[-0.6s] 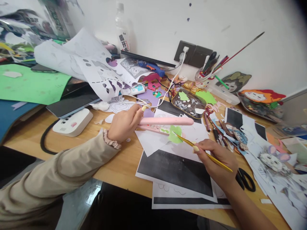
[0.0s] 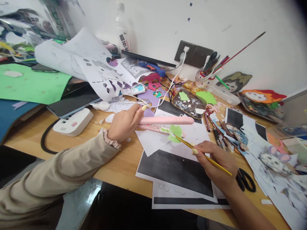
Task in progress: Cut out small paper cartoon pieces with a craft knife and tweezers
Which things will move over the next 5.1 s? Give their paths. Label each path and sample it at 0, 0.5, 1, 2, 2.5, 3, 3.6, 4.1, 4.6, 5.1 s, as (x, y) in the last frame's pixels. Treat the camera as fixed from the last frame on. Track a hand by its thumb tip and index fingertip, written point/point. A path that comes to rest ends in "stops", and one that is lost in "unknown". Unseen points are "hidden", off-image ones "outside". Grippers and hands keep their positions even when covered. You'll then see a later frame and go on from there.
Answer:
pink mini hair straightener: (164, 122) (159, 110) (158, 109) (159, 113) (159, 114) (159, 114) (159, 114) (166, 120) (166, 124) (165, 124)
yellow tweezers: (202, 154) (191, 157) (184, 158) (183, 159) (190, 159) (186, 156) (205, 152) (210, 150) (206, 151) (200, 153)
small light green cutout piece: (175, 134) (173, 120) (172, 114) (172, 116) (172, 116) (172, 116) (172, 116) (179, 130) (177, 136) (175, 136)
left hand: (143, 109)/(141, 115) (137, 102)/(137, 111) (149, 117)/(142, 109) (151, 133)/(147, 109) (151, 133)/(147, 110) (151, 134)/(146, 111) (151, 131)/(146, 112) (149, 114)/(145, 116) (144, 113)/(143, 119) (143, 112)/(142, 119)
right hand: (195, 153)/(195, 153) (186, 155)/(184, 156) (180, 157)/(177, 157) (180, 158)/(179, 159) (186, 157)/(185, 157) (183, 156)/(180, 155) (197, 150)/(197, 151) (203, 146)/(203, 144) (200, 148)/(198, 147) (195, 151)/(193, 152)

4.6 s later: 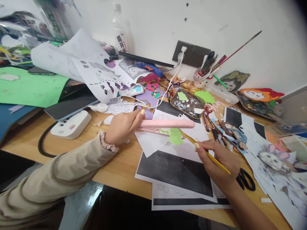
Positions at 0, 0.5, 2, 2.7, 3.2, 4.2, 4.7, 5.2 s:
pink mini hair straightener: (165, 125) (164, 125) (163, 124) (160, 113) (161, 114) (161, 117) stops
yellow tweezers: (204, 151) (199, 154) (196, 157) (190, 157) (187, 154) (192, 154) (196, 154) (212, 149)
small light green cutout piece: (176, 136) (174, 137) (174, 134) (174, 119) (174, 117) (175, 121) (175, 121) (176, 124)
left hand: (142, 114)/(142, 120) (141, 113)/(140, 120) (141, 113)/(138, 121) (147, 116)/(142, 115) (152, 137)/(147, 116) (151, 138)/(147, 118) (151, 137)/(147, 118) (151, 123)/(147, 119)
right hand: (199, 148)/(197, 148) (194, 151)/(192, 152) (191, 156)/(190, 157) (185, 155)/(183, 155) (183, 152)/(181, 153) (188, 153)/(187, 153) (192, 152)/(191, 154) (207, 146)/(208, 143)

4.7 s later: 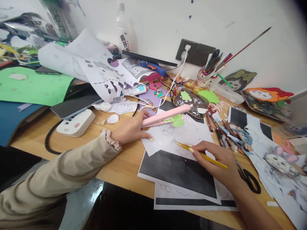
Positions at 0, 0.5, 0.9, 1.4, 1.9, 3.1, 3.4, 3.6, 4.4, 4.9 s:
yellow tweezers: (200, 154) (217, 150) (207, 158) (201, 159) (198, 161) (185, 163) (185, 165) (187, 165) (227, 142) (227, 141)
small light green cutout piece: (178, 121) (180, 124) (182, 127) (181, 127) (181, 128) (176, 117) (177, 119) (177, 119) (181, 128) (182, 127)
left hand: (154, 137)/(150, 118) (154, 122)/(150, 118) (152, 119)/(145, 128) (153, 120)/(144, 130) (153, 119)/(143, 129) (155, 133)/(146, 123) (154, 134)/(147, 122) (153, 134)/(147, 122) (149, 115)/(140, 126) (149, 113)/(140, 126)
right hand: (195, 152)/(194, 154) (211, 147)/(212, 143) (202, 153)/(201, 151) (197, 155)/(195, 156) (194, 157)/(192, 156) (182, 164)/(181, 166) (181, 165)/(183, 169) (184, 164)/(184, 167) (225, 135)/(227, 130) (223, 134)/(226, 129)

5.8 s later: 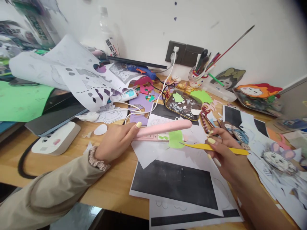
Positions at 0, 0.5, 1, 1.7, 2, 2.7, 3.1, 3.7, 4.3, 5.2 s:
yellow tweezers: (214, 148) (210, 145) (214, 146) (209, 144) (207, 144) (206, 144) (205, 142) stops
left hand: (140, 125)/(131, 139) (140, 126)/(131, 139) (140, 125)/(131, 138) (144, 130)/(140, 138) (144, 130)/(142, 134) (145, 131)/(141, 134) (145, 130)/(139, 138) (144, 130)/(141, 134) stops
right hand: (209, 139)/(211, 134) (206, 138)/(208, 133) (207, 140)/(210, 135) (205, 138)/(206, 134) (203, 137)/(204, 134) (202, 137)/(204, 135) stops

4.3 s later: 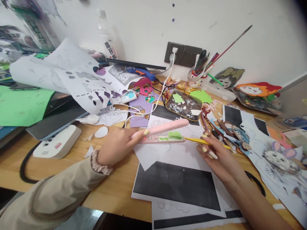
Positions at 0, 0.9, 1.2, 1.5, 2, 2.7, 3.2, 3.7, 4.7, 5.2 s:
yellow tweezers: (206, 142) (205, 141) (205, 141) (206, 141) (206, 140) (206, 137) (214, 141) (213, 147) (215, 173) (208, 172)
left hand: (146, 132)/(142, 137) (146, 133)/(142, 137) (146, 133)/(142, 136) (146, 133)/(141, 138) (146, 134)/(142, 138) (145, 134)/(139, 141) (144, 132)/(137, 142) stops
right hand: (203, 136)/(206, 136) (204, 136)/(207, 136) (204, 136)/(207, 135) (203, 135)/(206, 135) (203, 135)/(207, 136) (205, 132)/(210, 134) (209, 134)/(215, 132) (207, 140)/(212, 136) (202, 167)/(201, 168) (203, 171)/(196, 163)

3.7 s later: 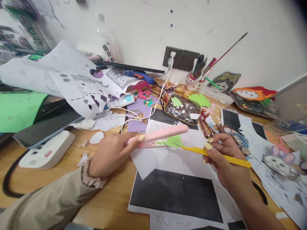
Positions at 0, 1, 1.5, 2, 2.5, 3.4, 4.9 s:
yellow tweezers: (213, 154) (217, 183) (210, 182) (218, 183) (216, 185) (208, 177) (208, 172)
right hand: (207, 146)/(212, 143) (203, 176)/(202, 177) (204, 180)/(196, 172) (204, 176)/(204, 178) (203, 178)/(201, 178) (199, 168)/(196, 169) (201, 164)/(199, 159)

